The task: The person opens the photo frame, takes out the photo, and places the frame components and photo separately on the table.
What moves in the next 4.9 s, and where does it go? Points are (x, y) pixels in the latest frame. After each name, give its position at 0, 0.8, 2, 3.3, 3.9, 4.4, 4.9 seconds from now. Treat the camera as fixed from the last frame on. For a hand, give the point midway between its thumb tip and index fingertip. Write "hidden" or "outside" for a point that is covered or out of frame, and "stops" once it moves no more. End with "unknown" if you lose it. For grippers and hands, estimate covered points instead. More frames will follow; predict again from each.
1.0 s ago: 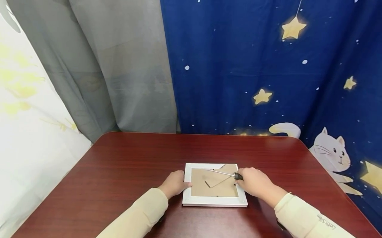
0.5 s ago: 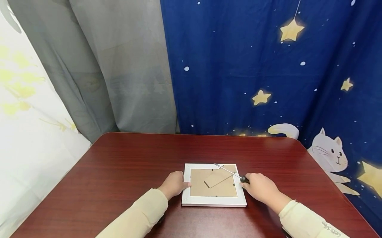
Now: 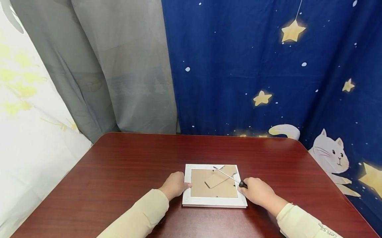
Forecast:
black-handled screwdriver: (240, 183) (239, 180) (237, 175) (235, 171) (235, 170) (245, 171) (246, 179)
left hand: (184, 186) (185, 187) (185, 190) (186, 193) (185, 192) (175, 176) (174, 174)
right hand: (239, 190) (238, 187) (236, 181) (234, 175) (234, 174) (243, 177) (245, 186)

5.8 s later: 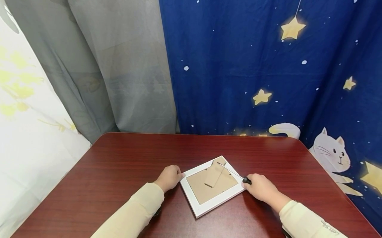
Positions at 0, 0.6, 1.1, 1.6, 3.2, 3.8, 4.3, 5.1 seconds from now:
black-handled screwdriver: (244, 179) (243, 178) (243, 175) (242, 172) (242, 168) (247, 176) (240, 187) (236, 189)
left hand: (178, 177) (179, 179) (180, 182) (180, 185) (182, 191) (184, 180) (186, 180) (190, 180)
right hand: (242, 186) (241, 185) (242, 181) (241, 177) (240, 174) (243, 183) (238, 195) (235, 196)

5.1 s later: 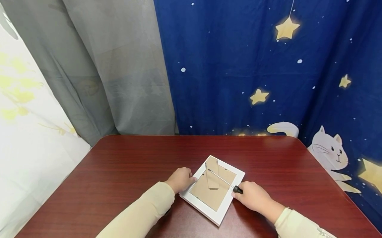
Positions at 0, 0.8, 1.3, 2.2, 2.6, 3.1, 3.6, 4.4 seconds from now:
black-handled screwdriver: (235, 188) (235, 187) (235, 185) (232, 181) stops
left hand: (189, 181) (190, 183) (189, 185) (187, 188) (188, 189) stops
right hand: (233, 196) (233, 195) (233, 194) (230, 190) (229, 187) stops

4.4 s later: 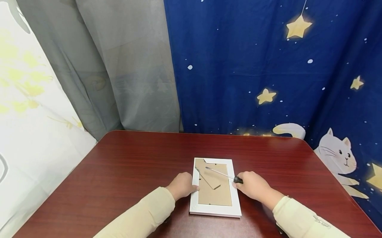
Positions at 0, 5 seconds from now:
black-handled screwdriver: (235, 179) (216, 169)
right hand: (233, 185) (221, 168)

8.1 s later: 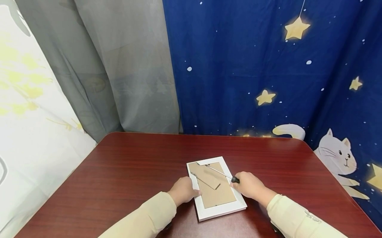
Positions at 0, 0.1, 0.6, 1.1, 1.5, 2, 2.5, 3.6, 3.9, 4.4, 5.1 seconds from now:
black-handled screwdriver: (232, 178) (232, 178) (231, 177) (229, 175) (230, 173) (243, 176) (247, 190) (244, 192) (245, 192) (245, 189) (245, 185)
right hand: (230, 186) (230, 185) (229, 184) (228, 182) (229, 180) (240, 184) (244, 197) (241, 200) (241, 199) (241, 197) (242, 191)

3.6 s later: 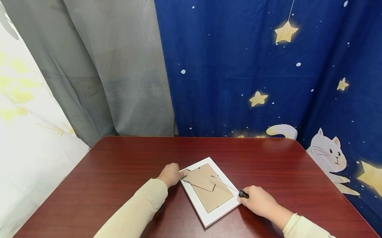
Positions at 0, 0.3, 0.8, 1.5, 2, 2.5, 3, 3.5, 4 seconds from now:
black-handled screwdriver: (240, 192) (240, 192) (241, 190) (240, 185) (239, 181) (238, 178) (242, 176) (240, 189) (239, 194)
left hand: (179, 176) (179, 176) (177, 178) (176, 184) (176, 187) (177, 190) (174, 184) (178, 178) (184, 179)
right hand: (237, 200) (237, 200) (237, 197) (238, 192) (238, 188) (238, 186) (240, 184) (239, 197) (238, 204)

